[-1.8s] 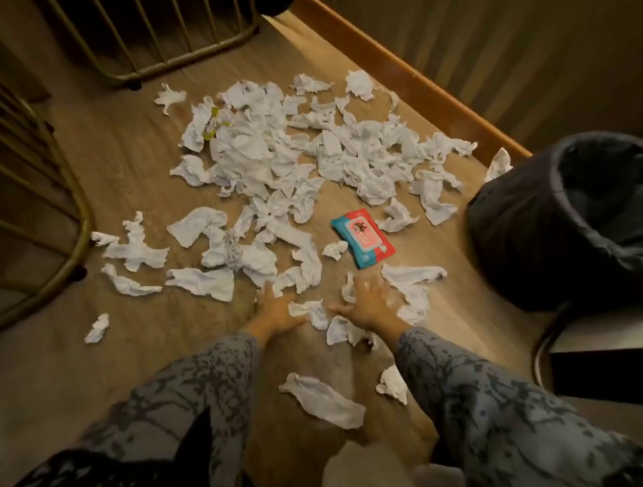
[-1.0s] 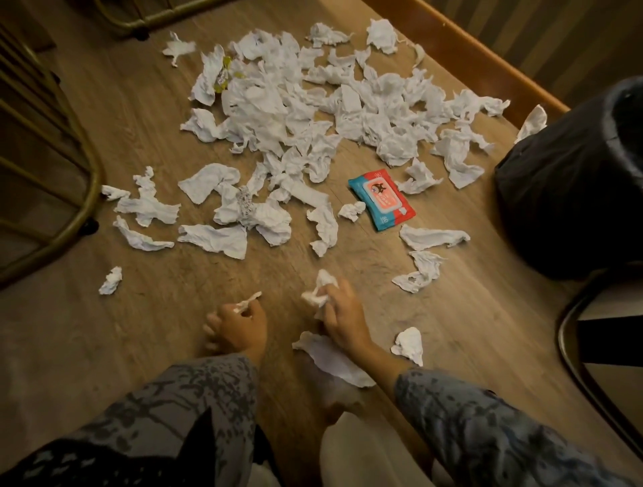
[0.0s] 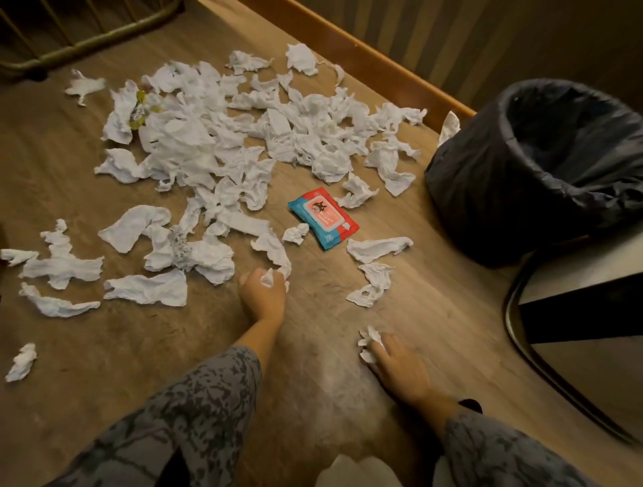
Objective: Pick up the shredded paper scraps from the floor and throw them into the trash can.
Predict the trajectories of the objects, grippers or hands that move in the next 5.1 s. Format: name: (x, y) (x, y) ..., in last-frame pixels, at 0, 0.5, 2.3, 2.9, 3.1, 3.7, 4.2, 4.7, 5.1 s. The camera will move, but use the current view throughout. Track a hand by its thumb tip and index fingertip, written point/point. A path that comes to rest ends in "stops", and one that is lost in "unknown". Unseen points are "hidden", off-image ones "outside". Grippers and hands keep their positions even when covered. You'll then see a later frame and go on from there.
bunch of white paper scraps: (269, 278) (278, 257) hidden hidden hidden hidden hidden hidden hidden
bunch of white paper scraps: (370, 344) (380, 247) (535, 149) hidden hidden hidden hidden hidden hidden
bunch of white paper scraps: (188, 255) (188, 255) (188, 255) (188, 255) (188, 255) (185, 254) (176, 262) (155, 216) (155, 222)
bunch of white paper scraps: hidden hidden hidden hidden hidden (248, 217) (230, 232) (242, 204) (225, 231)
left hand: (276, 273)/(273, 278) (295, 279)/(297, 260) (534, 99)/(520, 67) (295, 152)/(296, 157) (247, 203)/(230, 197) (219, 270)/(208, 265) (205, 269)/(194, 273) (172, 221)/(163, 221) (190, 233)/(175, 231)
right hand: (361, 360)/(370, 352) (363, 252)/(377, 238) (611, 78)/(605, 83) (326, 149)/(325, 154) (302, 215)/(302, 202) (250, 202)/(248, 202) (231, 240)/(230, 232) (244, 186)/(241, 193) (211, 250)/(210, 219)

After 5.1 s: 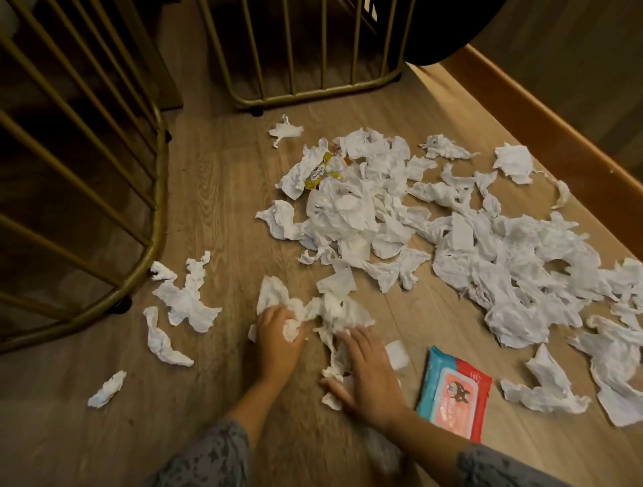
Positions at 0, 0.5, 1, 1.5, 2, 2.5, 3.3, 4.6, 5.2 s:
bunch of white paper scraps: (281, 309) (282, 330) (275, 345) (435, 247) outside outside hidden hidden hidden
bunch of white paper scraps: (344, 336) (336, 300) (368, 343) (577, 277) outside outside hidden hidden hidden
bunch of white paper scraps: (163, 341) (163, 341) (163, 341) (163, 341) (163, 341) (163, 341) (163, 341) (133, 324) (192, 260)
bunch of white paper scraps: (188, 300) (188, 300) (188, 300) (188, 300) (188, 300) (188, 300) (188, 300) (173, 305) (245, 256)
left hand: (308, 328)/(294, 318) (278, 330)/(289, 324) (287, 346)/(285, 326) (460, 259)/(459, 248) outside outside (173, 289)/(174, 283) (116, 332)/(124, 326) (202, 266)/(189, 245)
right hand: (322, 374)/(336, 328) (355, 291)/(344, 273) (351, 349)/(351, 334) (564, 256)/(562, 257) unknown

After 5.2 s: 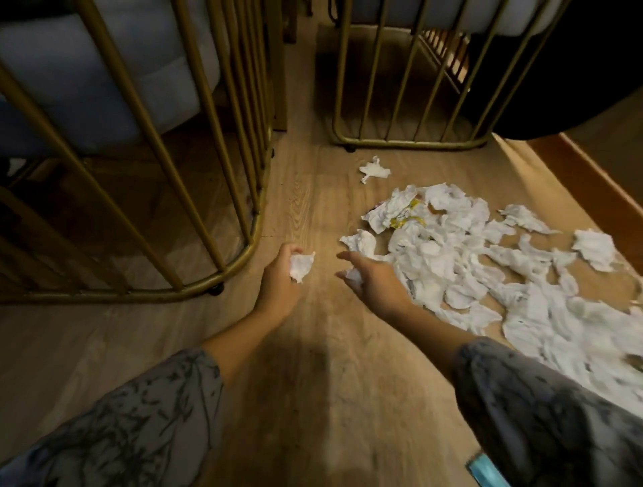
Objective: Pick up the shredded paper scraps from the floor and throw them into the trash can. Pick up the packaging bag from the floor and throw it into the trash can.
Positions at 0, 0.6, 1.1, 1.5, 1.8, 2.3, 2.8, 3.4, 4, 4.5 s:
red and blue wipes packet: (486, 472) (486, 472) (486, 472) (486, 472) (486, 472) (486, 472) (486, 472) (533, 478) outside outside
bunch of white paper scraps: (300, 266) outside outside outside hidden hidden hidden hidden hidden hidden
bunch of white paper scraps: (353, 275) outside outside hidden hidden hidden hidden hidden hidden hidden
bunch of white paper scraps: hidden hidden hidden hidden hidden hidden hidden (534, 365) outside outside
left hand: (312, 273)/(304, 253) (631, 220)/outside outside outside outside outside (543, 406)/(551, 387) (520, 361)/(519, 354) outside outside
right hand: (337, 272)/(339, 262) outside outside unknown

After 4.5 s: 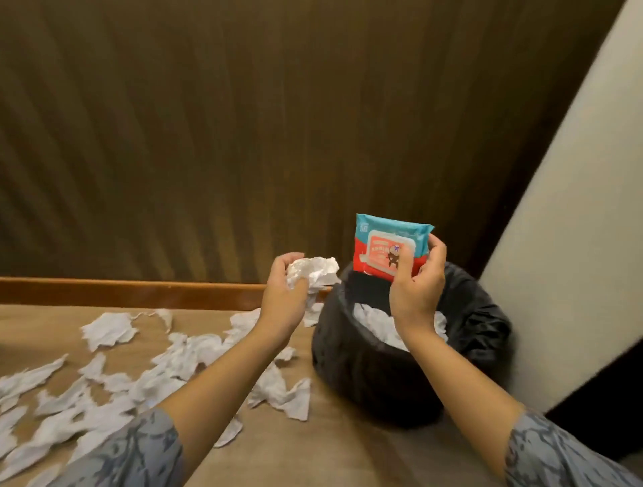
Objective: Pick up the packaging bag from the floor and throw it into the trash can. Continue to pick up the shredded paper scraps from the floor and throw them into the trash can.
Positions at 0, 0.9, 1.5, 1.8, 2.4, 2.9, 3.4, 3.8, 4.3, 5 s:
red and blue wipes packet: (391, 248) (425, 304) stops
bunch of white paper scraps: (313, 272) (253, 320) (189, 390) (159, 422) (156, 446) (202, 474) (200, 436) (179, 430) (246, 320) (395, 311)
bunch of white paper scraps: hidden (280, 379) (280, 379) (276, 382) (236, 422) (281, 426) (264, 469) (263, 483) (313, 306) (414, 321)
left hand: (306, 273)/(304, 257) (258, 320)/(252, 311) (161, 419)/(124, 418) (181, 420)/(156, 405) (159, 450)/(158, 431) outside (175, 448)/(197, 428) (194, 417)/(182, 419) (244, 307)/(255, 305) (401, 318)/(381, 298)
right hand: (406, 243)/(418, 234) (286, 316)/(284, 306) (224, 422)/(258, 360) (201, 424)/(239, 364) (243, 412)/(228, 393) (264, 446)/(276, 421) (269, 424)/(251, 406) outside/(260, 483) (317, 285)/(309, 300) (416, 274)/(426, 263)

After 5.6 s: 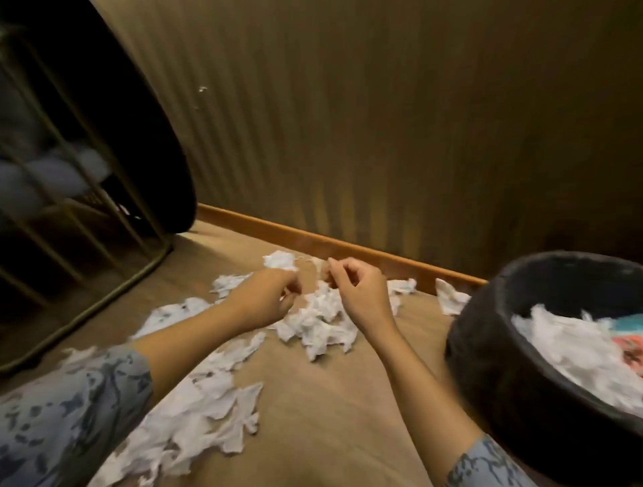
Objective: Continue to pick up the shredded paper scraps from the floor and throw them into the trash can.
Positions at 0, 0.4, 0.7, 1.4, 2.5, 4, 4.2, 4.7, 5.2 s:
bunch of white paper scraps: (161, 411) (161, 411) (161, 411) (157, 414) (129, 464) (256, 233) (344, 234) (578, 283) (548, 320)
bunch of white paper scraps: hidden (232, 426) (232, 426) (246, 406) (216, 419) (314, 247) (434, 244) (601, 340) (602, 363)
left hand: (298, 293)/(302, 292) (168, 373)/(168, 370) (171, 436)/(159, 414) (148, 428)/(148, 408) (117, 463)/(126, 469) (293, 232)/(279, 232) (360, 197)/(363, 238) (604, 294)/(602, 267) (332, 291)/(338, 282)
right hand: (333, 261)/(325, 278) (194, 352)/(211, 324) (198, 431)/(213, 367) (241, 406)/(230, 391) (220, 410)/(229, 407) (342, 201)/(333, 230) (465, 213)/(456, 212) outside (338, 281)/(342, 266)

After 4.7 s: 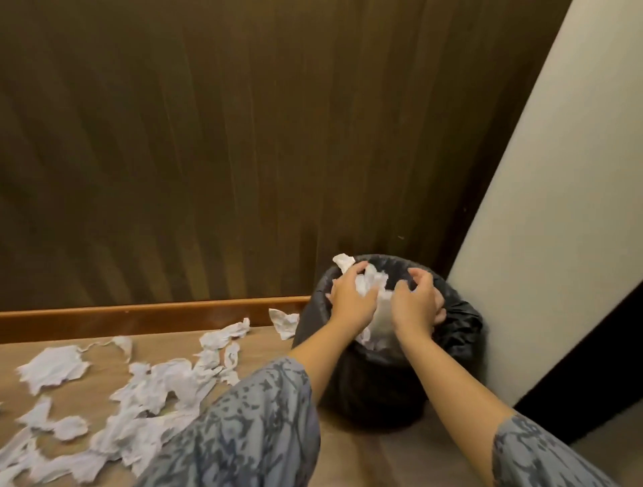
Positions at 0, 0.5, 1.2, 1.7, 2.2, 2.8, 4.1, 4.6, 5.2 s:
bunch of white paper scraps: (364, 281) (356, 317) hidden hidden hidden hidden hidden hidden hidden
bunch of white paper scraps: (386, 316) (392, 334) hidden hidden hidden hidden hidden hidden hidden
bunch of white paper scraps: hidden hidden outside outside outside outside outside outside (108, 313)
left hand: (378, 283)/(371, 264) (154, 375)/(160, 360) outside outside outside outside outside outside (46, 351)/(42, 367)
right hand: (408, 281)/(409, 271) (159, 360)/(160, 339) outside outside outside outside outside outside (47, 312)/(81, 321)

